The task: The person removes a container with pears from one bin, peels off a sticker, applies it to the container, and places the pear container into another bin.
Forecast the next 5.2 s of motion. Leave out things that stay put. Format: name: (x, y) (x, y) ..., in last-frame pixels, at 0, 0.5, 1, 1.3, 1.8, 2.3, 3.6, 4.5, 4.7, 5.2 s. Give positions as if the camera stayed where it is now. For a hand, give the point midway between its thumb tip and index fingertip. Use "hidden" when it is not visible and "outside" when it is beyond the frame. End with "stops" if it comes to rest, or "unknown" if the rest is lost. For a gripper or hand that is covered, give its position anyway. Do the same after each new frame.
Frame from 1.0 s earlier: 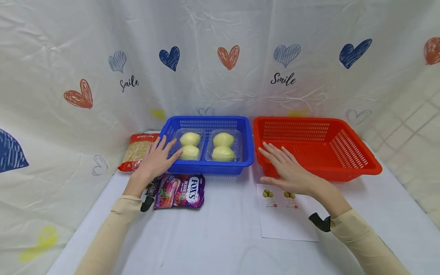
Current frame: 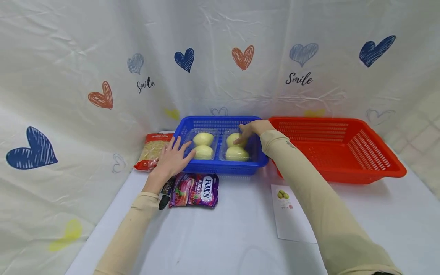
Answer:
clear plastic container with two pears: (236, 147) (236, 143) (237, 130) (247, 143) (260, 217) (259, 216) (256, 213) (256, 213) (251, 210) (251, 206)
pear label sticker: (285, 199) (285, 199) (285, 199) (285, 199) (285, 199) (285, 199) (285, 199) (286, 196) (291, 196) (305, 202)
white sticker backing sheet: (291, 215) (291, 215) (291, 215) (291, 215) (291, 215) (291, 215) (291, 215) (291, 215) (304, 211) (305, 212)
left hand: (198, 147) (197, 147) (198, 147) (198, 147) (198, 147) (200, 147) (248, 207) (251, 213) (247, 207) (250, 207)
right hand: (243, 133) (242, 132) (248, 122) (266, 135) (263, 192) (262, 194) (288, 198) (295, 196) (299, 196) (312, 199)

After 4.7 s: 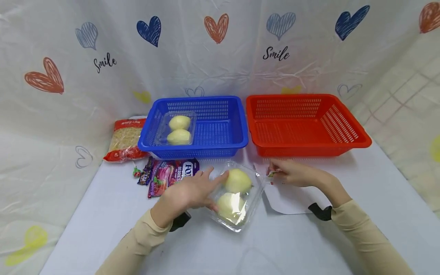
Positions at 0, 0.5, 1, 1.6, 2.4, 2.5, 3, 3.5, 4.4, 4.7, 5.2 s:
clear plastic container with two pears: (233, 195) (233, 191) (237, 189) (232, 188) (232, 189) (232, 189) (232, 188) (232, 187) (244, 194) (249, 192) (285, 112)
pear label sticker: (272, 176) (286, 181) (256, 183) (236, 181) (236, 181) (236, 181) (236, 180) (236, 182) (247, 191) (253, 193) (289, 111)
left hand: (229, 192) (232, 192) (231, 183) stops
right hand: (279, 176) (292, 178) (265, 177) (240, 174) (241, 183) (241, 183) (240, 181) (239, 177) (249, 177) (260, 174) (310, 108)

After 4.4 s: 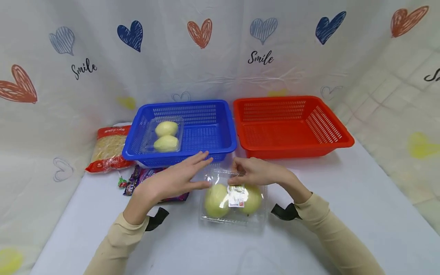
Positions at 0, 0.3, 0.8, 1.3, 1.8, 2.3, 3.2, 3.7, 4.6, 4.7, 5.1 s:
clear plastic container with two pears: (234, 199) (239, 196) (271, 115) (272, 124) (260, 132) stops
clear plastic container with two pears: (165, 135) (165, 135) (165, 135) (165, 135) (165, 135) (165, 135) (168, 133) (170, 132) (232, 180) (230, 186) (218, 190)
pear label sticker: (236, 196) (243, 197) (274, 114) (272, 119) (263, 127) stops
left hand: (217, 173) (200, 157) (199, 160) (198, 160) (198, 160) (154, 144) stops
right hand: (238, 181) (250, 177) (295, 110) (292, 117) (279, 130) (281, 124) unknown

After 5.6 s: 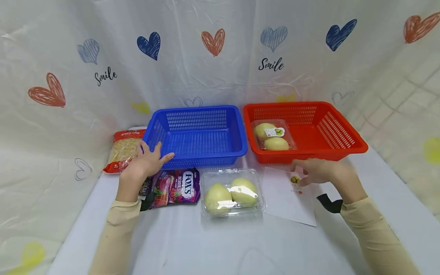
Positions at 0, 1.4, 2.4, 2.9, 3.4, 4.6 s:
pear label sticker: (296, 184) (301, 188) (236, 186) (232, 184) (231, 186) (235, 188)
left hand: (171, 148) (171, 148) (221, 188) stops
right hand: (301, 182) (305, 189) (244, 179) (235, 179) (235, 188) (238, 192)

